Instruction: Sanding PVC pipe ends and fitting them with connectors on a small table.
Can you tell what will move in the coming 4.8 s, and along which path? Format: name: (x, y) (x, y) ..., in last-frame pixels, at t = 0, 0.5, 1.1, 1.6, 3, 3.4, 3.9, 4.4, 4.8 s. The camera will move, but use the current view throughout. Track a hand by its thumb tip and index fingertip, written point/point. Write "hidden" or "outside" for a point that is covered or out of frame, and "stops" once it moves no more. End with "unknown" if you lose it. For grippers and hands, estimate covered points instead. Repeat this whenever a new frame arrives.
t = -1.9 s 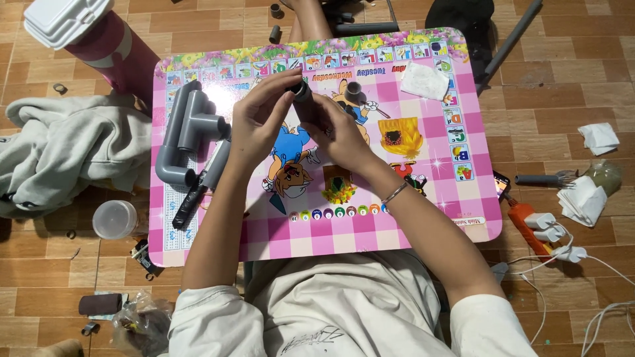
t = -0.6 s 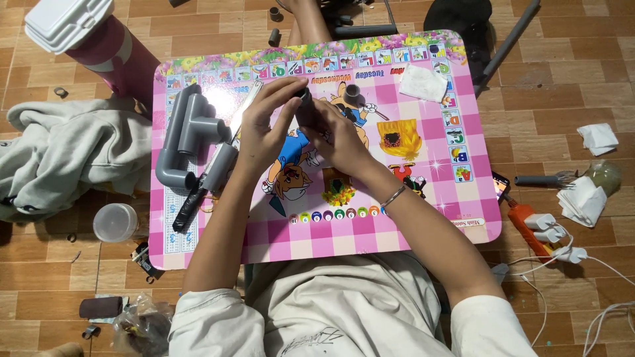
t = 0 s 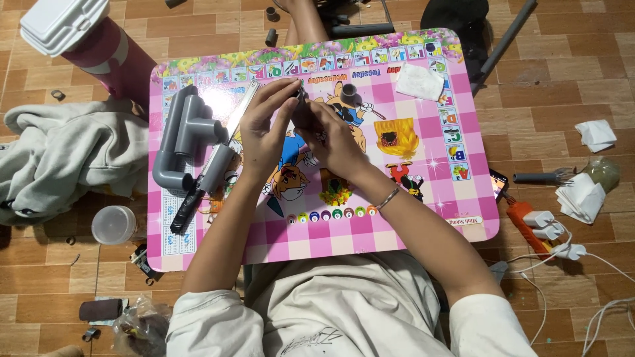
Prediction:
left hand: (295, 100)/(298, 83) (297, 100)/(299, 83) (295, 98)/(300, 82) (291, 99)/(305, 83) (287, 100)/(301, 84) (288, 100)/(301, 85) (288, 102)/(302, 88) (296, 107)/(283, 64) (296, 109)/(279, 64)

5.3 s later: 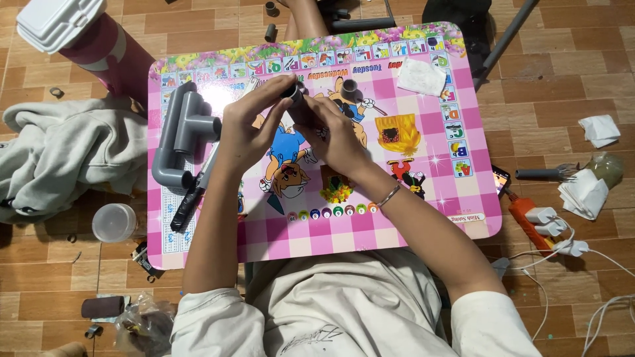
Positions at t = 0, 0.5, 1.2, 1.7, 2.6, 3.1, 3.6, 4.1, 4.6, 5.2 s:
short grey PVC pipe: (300, 104) (301, 102) (293, 102) (284, 95) (294, 100) (327, 98) (325, 95) (232, 74) (237, 75) (242, 78)
folded white tissue: (422, 77) (422, 77) (422, 77) (409, 81) (373, 66) (343, 76) (345, 71) (266, 159) (302, 128) (286, 131)
left hand: (287, 101)/(292, 79) (272, 98)/(274, 76) (312, 111)/(307, 86) (305, 111)/(301, 88) (312, 115)/(303, 98) (330, 115)/(322, 93) (321, 114)/(313, 97) (247, 92)/(235, 83) (248, 102)/(236, 87) (251, 101)/(241, 87)
right hand: (296, 126)/(296, 91) (297, 124)/(298, 93) (324, 115)/(310, 83) (428, 73)/(435, 75) (391, 63)/(400, 60) (362, 75)/(368, 74) (367, 67)/(370, 67) (289, 175)/(275, 158) (326, 145)/(307, 134) (318, 136)/(299, 124)

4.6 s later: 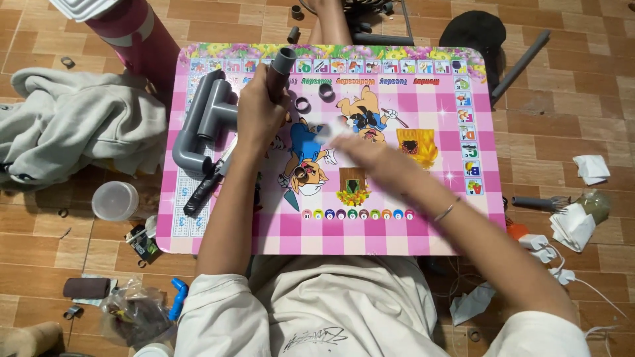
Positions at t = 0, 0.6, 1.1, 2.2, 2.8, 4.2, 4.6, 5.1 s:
short grey PVC pipe: (279, 72) (281, 76) (286, 78) (288, 83) (320, 99) (329, 113) (319, 111) (321, 110)
folded white tissue: (334, 132) (317, 132) (352, 91) (521, 91) (412, 152) (431, 136) stops
left hand: (284, 100)/(276, 84) (285, 99)/(279, 84) (290, 103)/(284, 88) (290, 100)/(284, 85) (332, 120)/(332, 104) (331, 128)/(329, 111) (325, 126)/(323, 108) (327, 122)/(323, 106)
right hand: (353, 152)/(335, 139) (344, 142)/(328, 129) (371, 114)/(352, 103) (526, 105)/(519, 92) (426, 166)/(417, 154) (538, 180)/(529, 188) (473, 219)/(478, 203) (473, 238)/(486, 224)

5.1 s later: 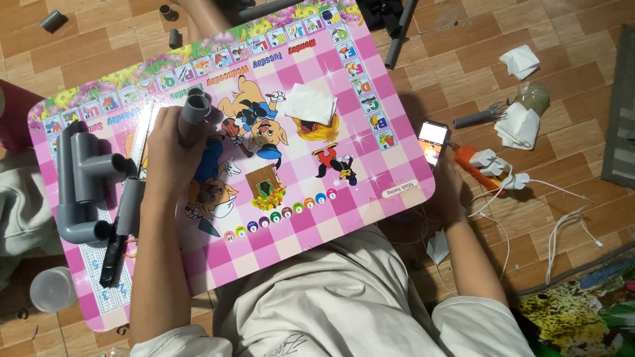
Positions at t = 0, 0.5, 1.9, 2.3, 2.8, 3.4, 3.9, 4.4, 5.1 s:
right hand: (430, 167)/(438, 149) (442, 141)/(441, 130) (430, 187)/(435, 177) (436, 172)/(437, 153) (430, 160)/(436, 153) (450, 147)/(440, 140) (439, 143)/(434, 138) (447, 143)/(439, 133) (442, 167)/(436, 146)

